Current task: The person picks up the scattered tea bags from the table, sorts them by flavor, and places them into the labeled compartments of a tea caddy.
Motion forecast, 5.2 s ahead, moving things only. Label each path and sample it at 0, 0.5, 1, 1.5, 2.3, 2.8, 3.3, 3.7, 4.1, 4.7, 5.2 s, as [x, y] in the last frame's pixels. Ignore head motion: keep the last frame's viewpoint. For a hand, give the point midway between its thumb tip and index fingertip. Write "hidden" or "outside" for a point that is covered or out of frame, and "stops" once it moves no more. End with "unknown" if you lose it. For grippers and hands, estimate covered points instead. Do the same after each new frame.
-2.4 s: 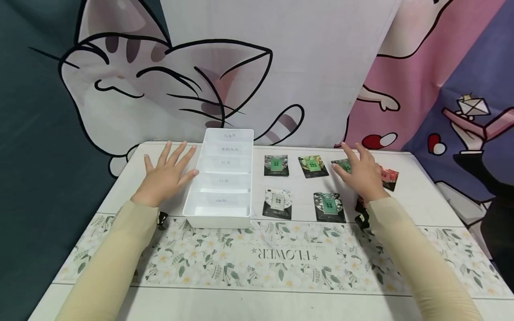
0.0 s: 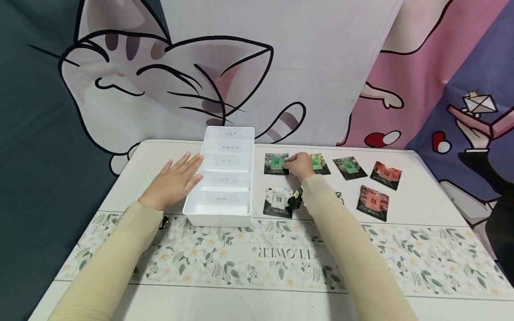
dark green tea bag: [276, 163] [278, 163] [280, 163] [279, 163] [278, 162] [279, 160] [274, 159] [268, 160] [263, 162] [253, 165] [240, 172]
right hand: [285, 164] [287, 162] [290, 161] [290, 160] [288, 160] [290, 158] [286, 158] [281, 159] [275, 161] [266, 166] [254, 173]

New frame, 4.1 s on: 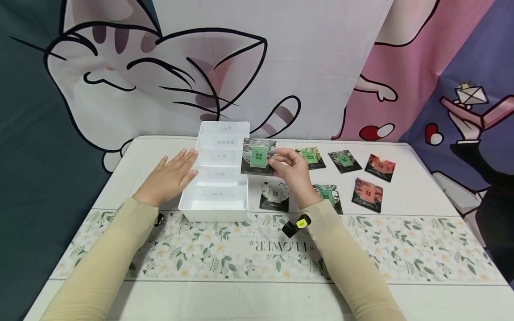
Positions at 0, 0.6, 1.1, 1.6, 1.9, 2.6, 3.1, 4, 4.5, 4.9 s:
dark green tea bag: [259, 157] [249, 161] [235, 168] [225, 180] [224, 183] [222, 185] [220, 188] [215, 192] [219, 200] [220, 200]
right hand: [271, 156] [262, 161] [249, 169] [239, 179] [237, 177] [233, 178] [233, 181] [226, 182] [227, 188] [228, 187]

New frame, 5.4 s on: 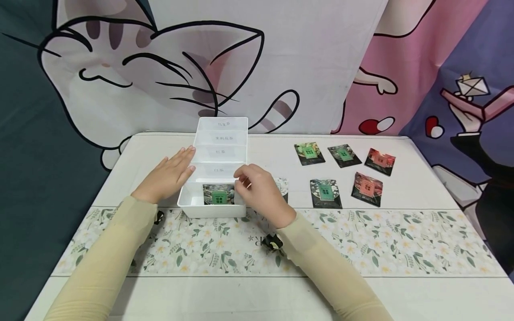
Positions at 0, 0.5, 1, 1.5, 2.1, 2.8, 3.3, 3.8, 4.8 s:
right hand: [236, 179] [252, 171] [273, 162] [297, 157] [324, 154] [339, 150] [342, 150] [343, 150] [350, 146]

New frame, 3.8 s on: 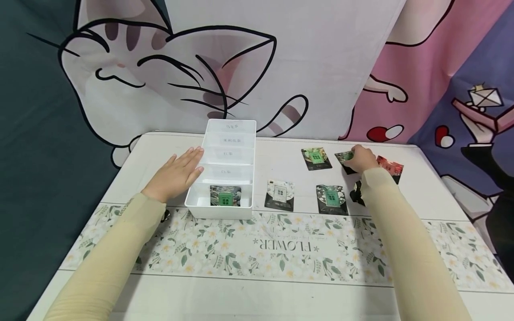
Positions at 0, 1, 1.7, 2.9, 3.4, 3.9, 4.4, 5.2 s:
dark green tea bag: [347, 160] [351, 161] [353, 162] [346, 158] [336, 155] [325, 154] [317, 155] [302, 156]
right hand: [350, 156] [357, 152] [360, 153] [355, 152] [345, 148] [333, 149] [323, 149] [308, 150]

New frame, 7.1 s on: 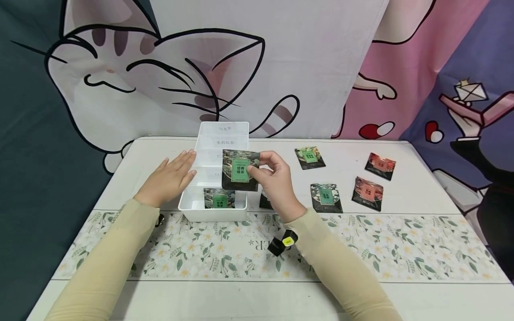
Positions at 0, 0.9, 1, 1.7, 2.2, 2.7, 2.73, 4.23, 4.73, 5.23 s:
dark green tea bag: [240, 170] [224, 183] [222, 185] [214, 195] [208, 198] [214, 200] [214, 200] [229, 199] stops
right hand: [250, 164] [232, 177] [230, 180] [221, 193] [216, 200] [217, 192] [218, 192] [242, 187] [253, 185] [263, 180]

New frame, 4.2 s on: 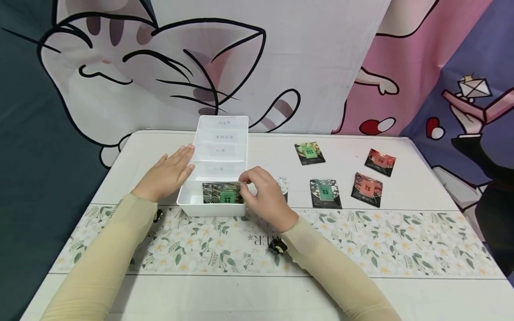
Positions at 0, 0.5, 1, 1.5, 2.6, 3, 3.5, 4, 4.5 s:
white and black tea bag: [283, 186] [283, 186] [283, 186] [283, 186] [272, 192] [270, 192] [268, 192] [269, 187] [271, 182]
right hand: [241, 183] [252, 181] [262, 176] [277, 174] [283, 181] [282, 181] [277, 178] [279, 173] [280, 167]

